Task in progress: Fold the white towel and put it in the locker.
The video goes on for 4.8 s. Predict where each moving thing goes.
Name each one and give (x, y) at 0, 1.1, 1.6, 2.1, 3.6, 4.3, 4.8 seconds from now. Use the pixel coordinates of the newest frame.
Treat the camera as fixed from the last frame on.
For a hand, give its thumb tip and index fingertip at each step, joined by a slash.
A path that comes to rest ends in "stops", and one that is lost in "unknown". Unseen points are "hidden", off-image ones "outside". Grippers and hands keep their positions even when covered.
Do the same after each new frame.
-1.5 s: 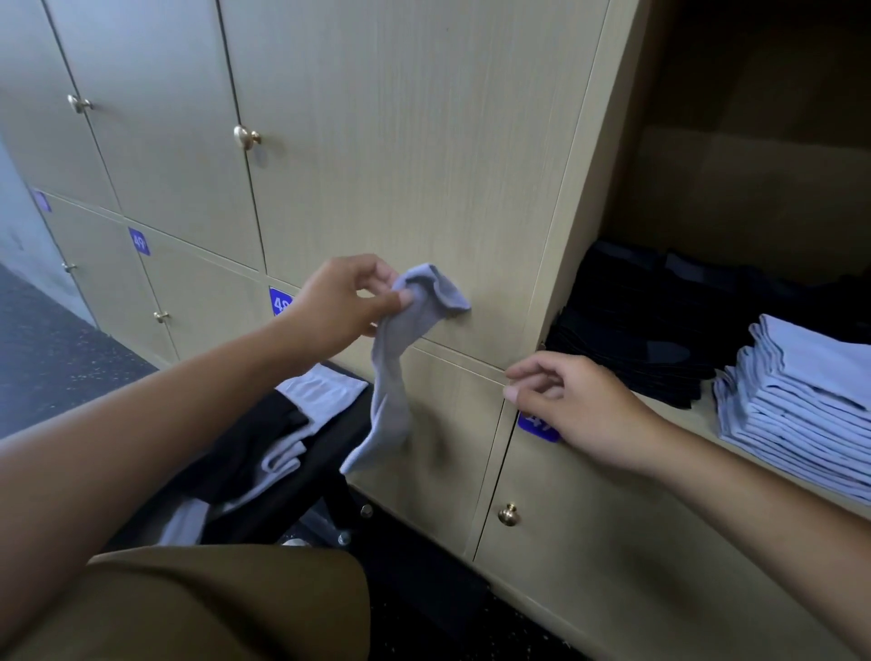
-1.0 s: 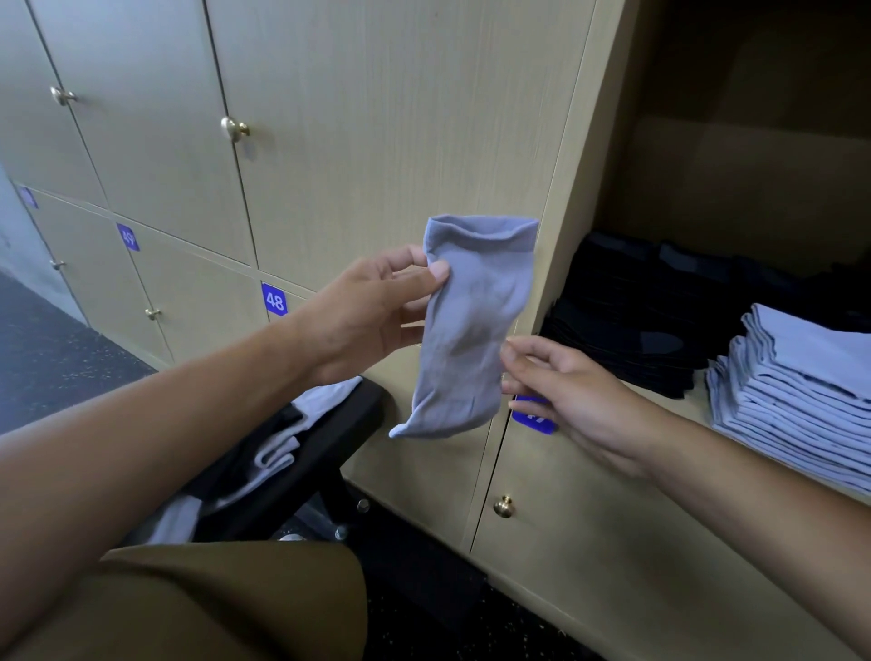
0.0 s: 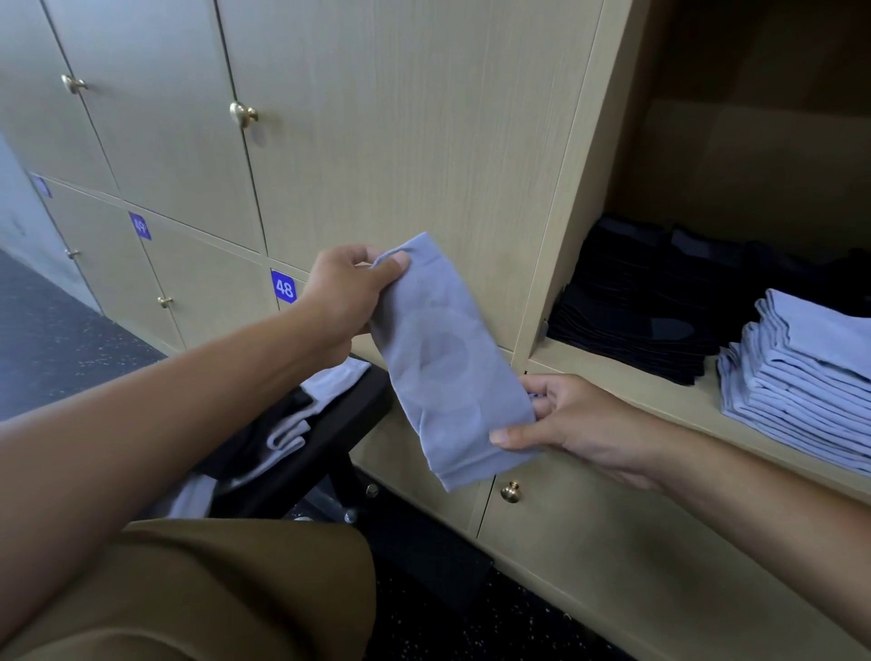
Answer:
white folded cloth sleeve: (446, 361) (545, 395) (575, 389) (613, 335) outside (830, 340) (845, 329)
left hand: (406, 252)/(398, 272) (545, 348)/(524, 351) (550, 282)/(571, 337) (551, 297)/(541, 308) (826, 304)/(801, 271) (814, 328)/(780, 309) (768, 301)/(763, 299)
right hand: (494, 441)/(482, 401) (575, 357)/(570, 354) (591, 300)/(570, 331) (648, 314)/(649, 285) outside (850, 354)/outside outside

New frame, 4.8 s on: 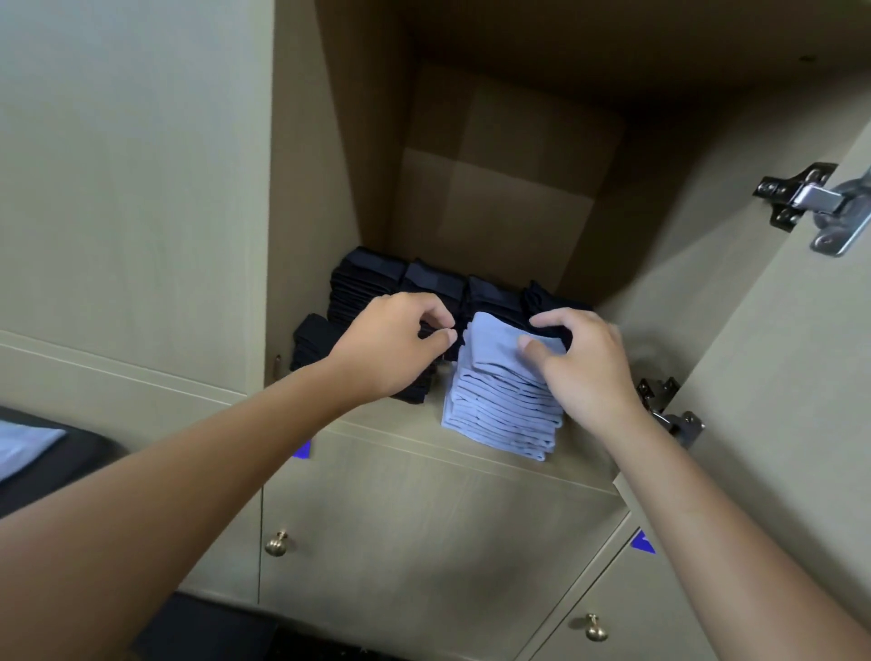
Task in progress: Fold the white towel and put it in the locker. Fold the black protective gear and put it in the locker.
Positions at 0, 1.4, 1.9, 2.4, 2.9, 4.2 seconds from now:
left hand: (451, 328)/(452, 326) (56, 362)/(54, 365) outside outside outside outside
right hand: (525, 334)/(529, 320) (122, 433)/(126, 406) (15, 485)/(14, 453) outside outside (198, 302)/(193, 325)

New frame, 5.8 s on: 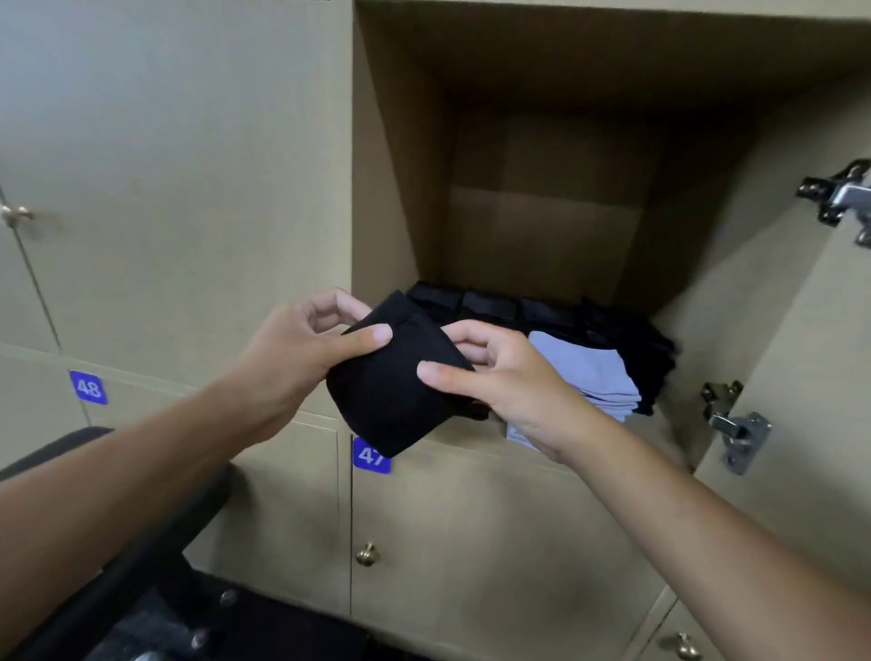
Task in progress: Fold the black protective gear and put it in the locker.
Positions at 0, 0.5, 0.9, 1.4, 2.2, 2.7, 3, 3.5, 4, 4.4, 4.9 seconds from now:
black protective sleeve: (395, 375) (433, 391) (457, 386) (471, 361) (463, 386) (541, 300) (610, 269) (620, 274) (615, 289) (616, 305) (614, 323)
left hand: (394, 335)/(376, 335) (404, 365)/(403, 363) (428, 355)/(430, 348) (467, 353)/(460, 339) (427, 338)/(437, 341) (464, 384)/(463, 383) (486, 392)/(480, 393) (485, 397)/(480, 397) (479, 398)/(472, 393) (472, 396)/(464, 395) (461, 398)/(454, 399)
right hand: (420, 368)/(420, 348) (458, 362)/(457, 343) (485, 346)/(488, 326) (497, 335)/(493, 324) (503, 363)/(478, 342) (563, 298)/(557, 269) (639, 266)/(620, 246) (647, 268)/(629, 252) (641, 287)/(631, 278) (646, 297)/(645, 288) (593, 308)/(606, 318)

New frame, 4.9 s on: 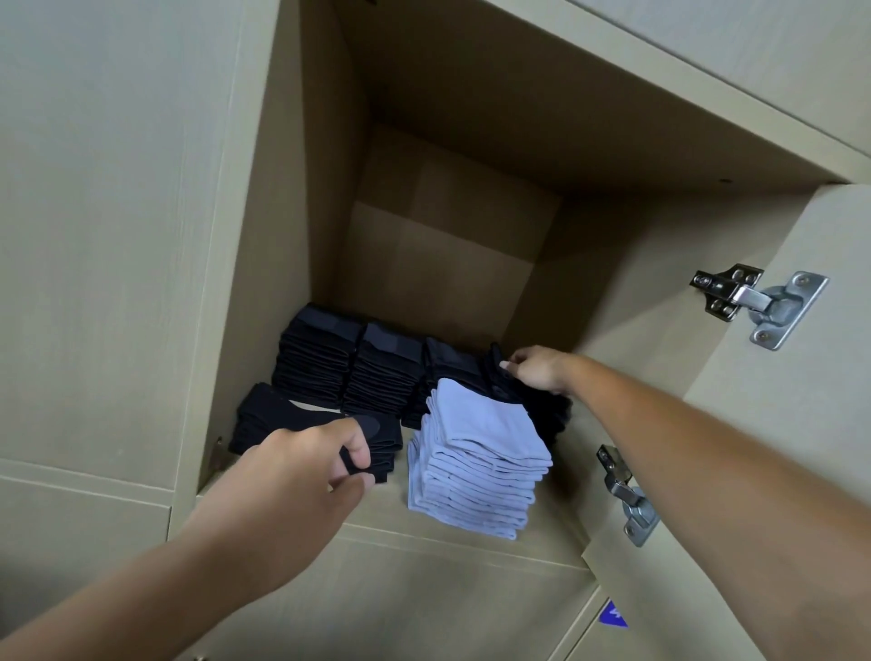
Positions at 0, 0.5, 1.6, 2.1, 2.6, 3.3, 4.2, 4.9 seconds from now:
left hand: (368, 467)/(359, 469) (323, 467)/(310, 472) (41, 471)/(16, 474) outside outside outside outside outside
right hand: (499, 356)/(508, 367) (490, 345)/(496, 354) (239, 487)/(233, 476) (121, 545)/(129, 535) (36, 590)/(57, 570) (2, 629)/(26, 610) (5, 634)/(27, 611) (31, 545)/(65, 494)

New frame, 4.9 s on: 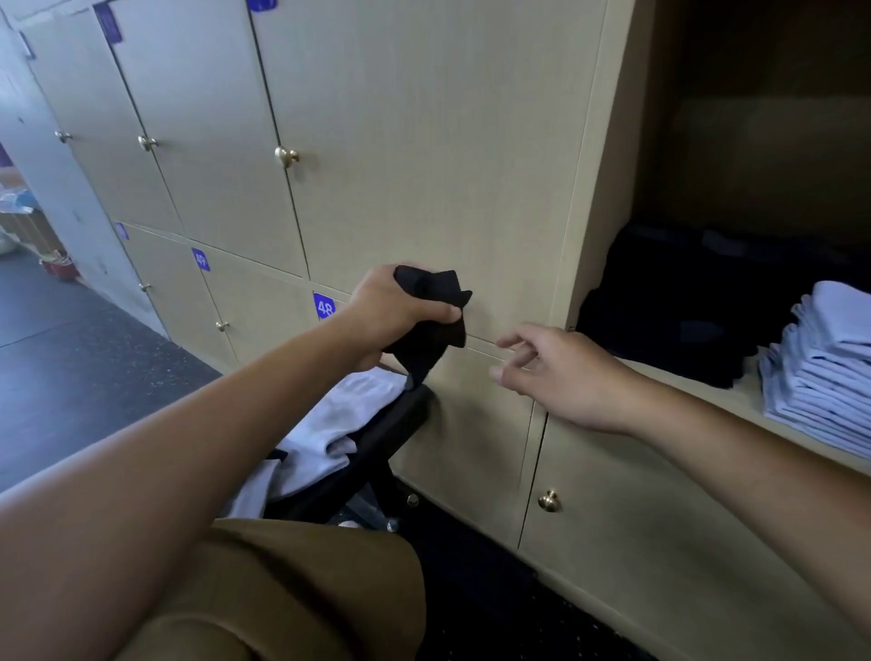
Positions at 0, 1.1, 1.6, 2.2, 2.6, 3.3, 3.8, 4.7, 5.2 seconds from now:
black velcro wrist wrap: (433, 311) (580, 332) (584, 311) (677, 265) (667, 210) (651, 224) (643, 226) (653, 228) (653, 228)
black velcro wrist wrap: (419, 341) (470, 332) (499, 349) (500, 365) (507, 370) (500, 365) (501, 354) (533, 323) (581, 332)
left hand: (457, 317)/(443, 293) (495, 314)/(498, 313) (526, 305)/(536, 331) (539, 337)/(532, 351) (556, 343)/(542, 352) (543, 341)/(532, 350) (540, 325)/(533, 336) (523, 283)/(546, 313) (554, 330)/(541, 337)
right hand: (487, 364)/(492, 344) (579, 317)/(582, 298) (588, 317)/(601, 295) (732, 235)/(700, 227) (691, 203)/(693, 187) (658, 227)/(671, 215) (660, 208)/(662, 211) (564, 338)/(562, 319) (622, 316)/(609, 322)

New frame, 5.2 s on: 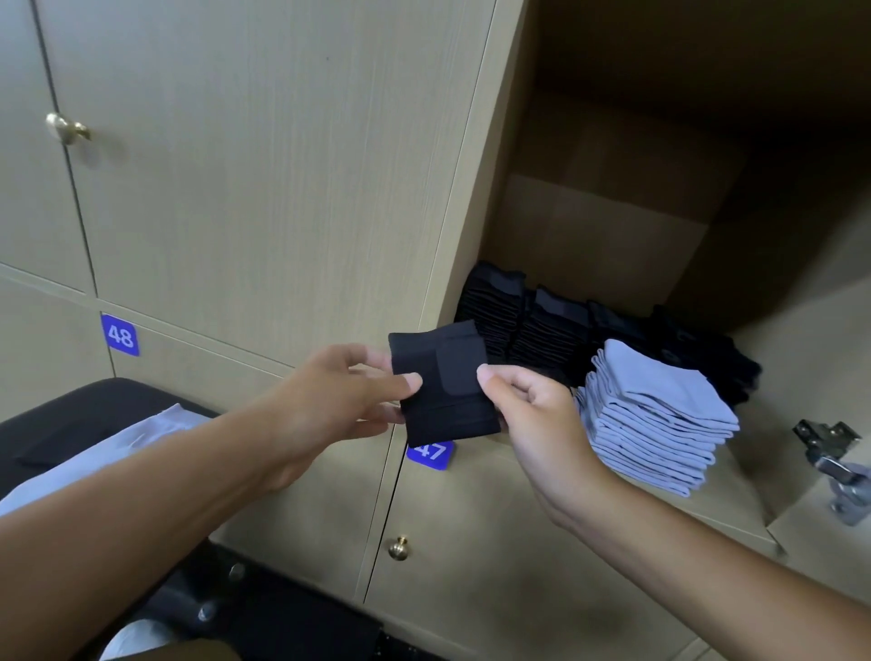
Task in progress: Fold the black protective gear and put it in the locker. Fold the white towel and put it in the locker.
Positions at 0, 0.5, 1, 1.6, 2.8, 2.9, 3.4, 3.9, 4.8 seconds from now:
black velcro wrist wrap: (444, 384) (433, 395) (561, 306) stops
white cloth sleeve: (109, 452) (109, 452) (109, 452) (109, 452) (109, 452) (109, 452) (109, 452) (109, 452) (216, 447)
left hand: (419, 384)/(404, 389) (399, 381)/(394, 367) (412, 395)/(414, 386) (414, 402)/(412, 395) (372, 407)/(364, 406) (366, 412)/(358, 411) (291, 395)/(284, 393) (93, 564)/(128, 496) (207, 358)/(203, 356)
right hand: (480, 369)/(467, 374) (469, 390)/(456, 373) (588, 299)/(579, 287) (592, 304)/(582, 292) (500, 368)/(493, 358) (484, 392)/(476, 381) (399, 479)/(392, 461) (308, 494)/(306, 463) (306, 453)/(322, 396)

